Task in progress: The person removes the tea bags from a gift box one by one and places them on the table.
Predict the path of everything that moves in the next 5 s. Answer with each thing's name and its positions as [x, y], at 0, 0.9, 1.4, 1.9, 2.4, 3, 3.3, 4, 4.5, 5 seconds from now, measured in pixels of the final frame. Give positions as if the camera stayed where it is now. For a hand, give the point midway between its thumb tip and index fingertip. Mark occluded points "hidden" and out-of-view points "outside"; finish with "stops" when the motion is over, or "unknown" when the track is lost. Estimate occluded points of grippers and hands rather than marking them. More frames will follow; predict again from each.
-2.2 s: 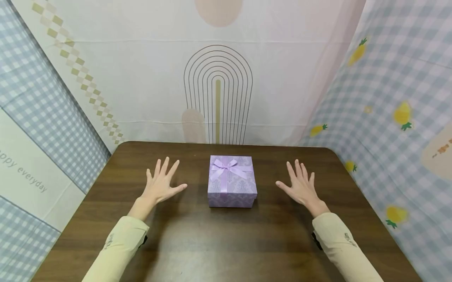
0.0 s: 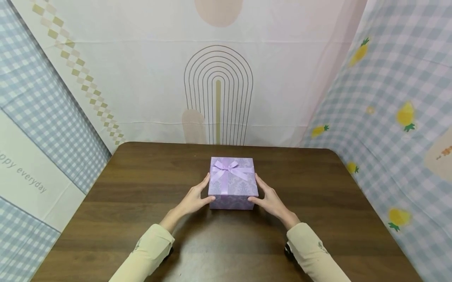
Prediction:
purple gift box lid with bow: [233, 177] [230, 167] [195, 167] [165, 177] [162, 190] [161, 194] stops
left hand: [214, 185] [209, 178] [175, 177] [143, 187] [143, 199] [144, 202] [152, 189] [197, 181] [217, 182] [219, 182]

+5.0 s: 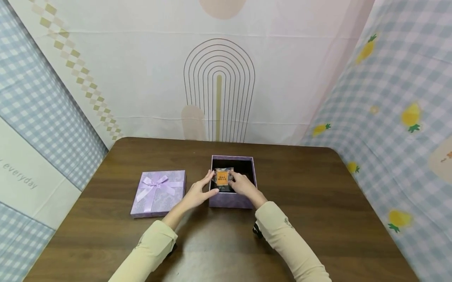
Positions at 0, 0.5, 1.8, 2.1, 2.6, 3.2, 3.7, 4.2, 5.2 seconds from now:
tea bag with orange label: [222, 179] [221, 178] [242, 158] [259, 157] [268, 162] [266, 173] stops
right hand: [230, 176] [224, 180] [249, 159] [267, 158] [276, 162] [274, 172] [275, 173] [266, 158] [231, 160]

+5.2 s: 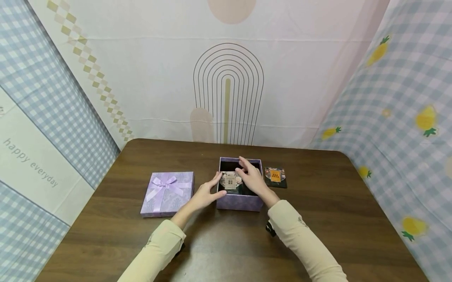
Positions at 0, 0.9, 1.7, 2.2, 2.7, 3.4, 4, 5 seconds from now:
beige floral tea bag: [231, 183] [231, 182] [230, 180] [228, 178] [230, 173] [249, 163] [269, 163] [300, 172]
right hand: [239, 162] [239, 176] [237, 173] [229, 180] [233, 176] [254, 164] [276, 163] [306, 173]

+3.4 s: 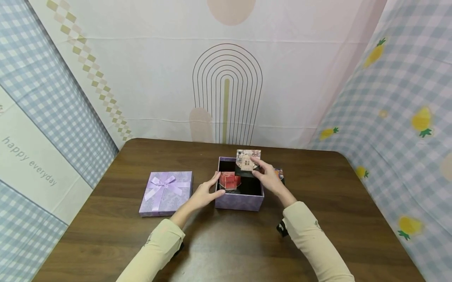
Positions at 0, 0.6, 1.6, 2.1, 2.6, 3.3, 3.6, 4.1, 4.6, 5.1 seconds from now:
beige floral tea bag: [247, 162] [268, 162] [297, 171] [301, 180] [300, 179] stops
right hand: [253, 164] [274, 163] [304, 173] [307, 179] [306, 181] [305, 181] [303, 175] [294, 171] [275, 161] [253, 164]

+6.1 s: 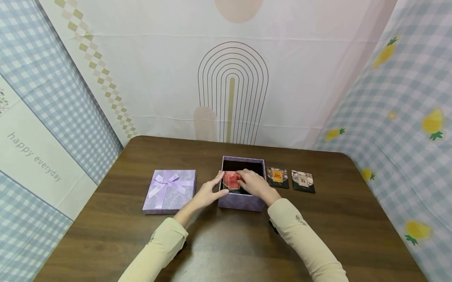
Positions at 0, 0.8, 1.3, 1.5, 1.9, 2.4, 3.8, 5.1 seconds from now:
red tea bag: [232, 182] [233, 181] [231, 178] [230, 178] [229, 177] [232, 172] [247, 167] [287, 167]
right hand: [238, 176] [240, 183] [237, 175] [234, 176] [231, 179] [236, 173] [254, 168] [295, 167]

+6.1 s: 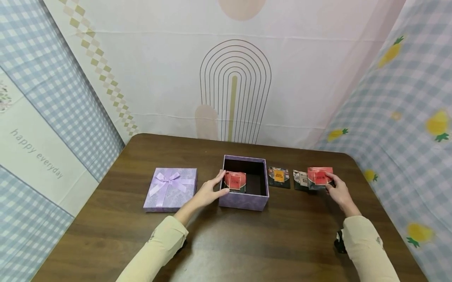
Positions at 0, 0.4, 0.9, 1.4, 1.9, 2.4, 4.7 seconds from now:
red tea bag: [320, 179] [330, 186] [333, 187] [331, 186] [336, 188] stops
right hand: [327, 178] [337, 186] [341, 188] [339, 187] [323, 173] [298, 168] unknown

